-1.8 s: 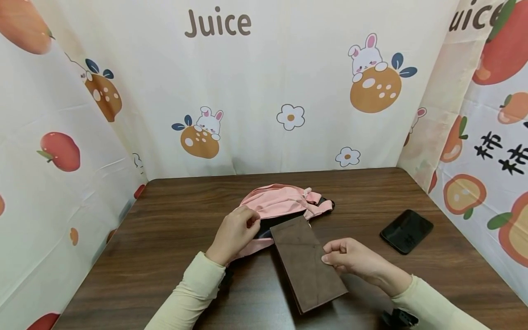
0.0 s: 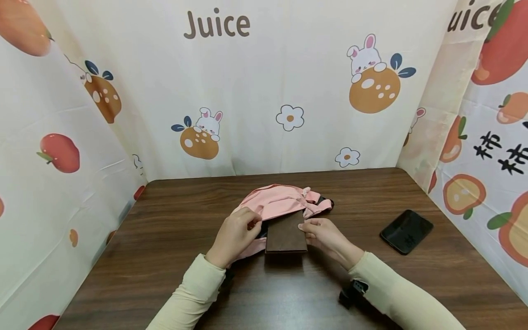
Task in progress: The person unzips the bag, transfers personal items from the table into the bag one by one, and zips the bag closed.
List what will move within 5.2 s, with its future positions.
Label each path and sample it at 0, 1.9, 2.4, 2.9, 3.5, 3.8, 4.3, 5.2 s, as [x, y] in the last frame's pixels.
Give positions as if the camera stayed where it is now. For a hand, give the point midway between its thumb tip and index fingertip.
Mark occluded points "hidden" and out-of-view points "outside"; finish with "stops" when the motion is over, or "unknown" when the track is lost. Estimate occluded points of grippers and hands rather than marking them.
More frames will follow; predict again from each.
long brown wallet: [285, 231] [269, 228] [267, 228] hidden hidden hidden hidden hidden
right hand: [303, 230] [274, 222] [265, 224] [267, 227] [281, 228] [285, 228] [284, 222] [251, 247]

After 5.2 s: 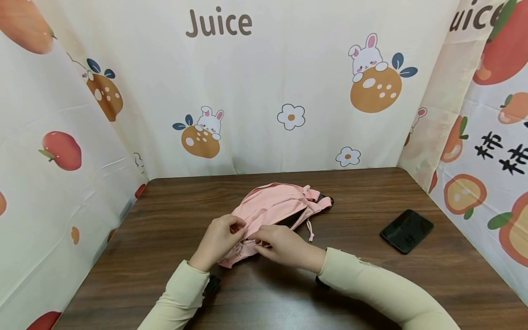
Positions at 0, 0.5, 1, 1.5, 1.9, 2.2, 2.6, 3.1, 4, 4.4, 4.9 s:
left hand: [245, 231] [245, 230] [244, 230] [245, 230] [245, 230] [244, 230] [244, 230] [243, 237] [239, 243] stops
right hand: [252, 246] [239, 251] [240, 253] [242, 255] [246, 252] [249, 246] [261, 235] [266, 236] [265, 237] [273, 233] [292, 223]

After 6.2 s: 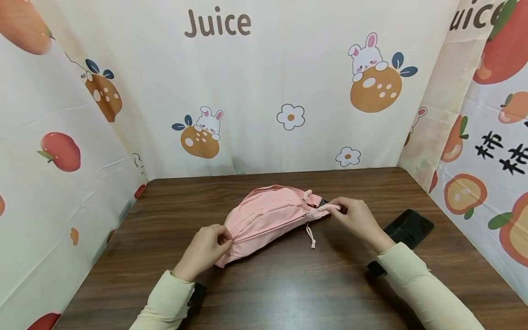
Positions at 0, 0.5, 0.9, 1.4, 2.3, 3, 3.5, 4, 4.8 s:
left hand: [229, 245] [227, 245] [227, 245] [228, 245] [229, 244] [245, 225] [270, 208] [294, 199] [310, 200]
right hand: [329, 210] [336, 211] [334, 216] [331, 231] [321, 230] [311, 217] stops

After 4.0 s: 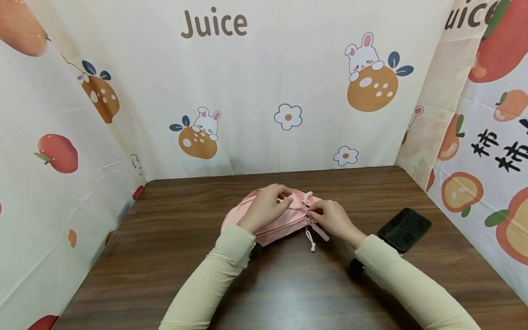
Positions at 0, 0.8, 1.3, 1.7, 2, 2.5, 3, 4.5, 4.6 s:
left hand: [292, 198] [308, 199] [308, 205] [310, 199] [309, 197] [307, 197] [302, 196] [277, 201] [275, 202]

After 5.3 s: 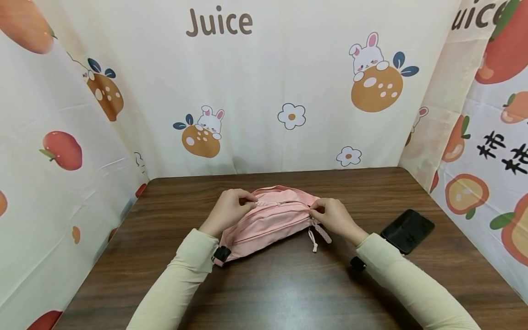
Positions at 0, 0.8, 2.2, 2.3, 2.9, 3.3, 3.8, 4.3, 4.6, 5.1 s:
left hand: [256, 204] [230, 217] [204, 244] [203, 246] [196, 255] [201, 253] [206, 251] [224, 230] [236, 220] [249, 220]
right hand: [310, 214] [311, 215] [311, 215] [311, 215] [312, 215] [311, 215] [311, 215] [312, 215] [319, 212] [346, 208]

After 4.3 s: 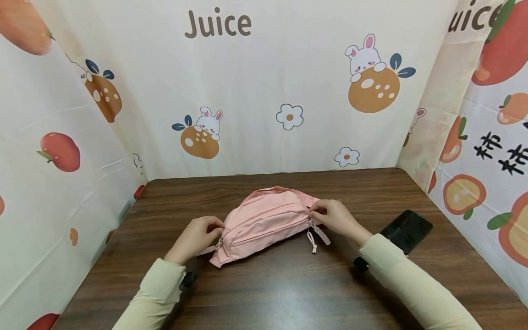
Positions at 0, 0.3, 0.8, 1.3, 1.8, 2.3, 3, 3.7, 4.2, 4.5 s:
left hand: [222, 231] [235, 221] [247, 221] stops
right hand: [311, 216] [318, 213] [345, 209] [377, 208] [404, 211] [412, 217] [404, 219] [409, 222] [414, 230] [416, 232]

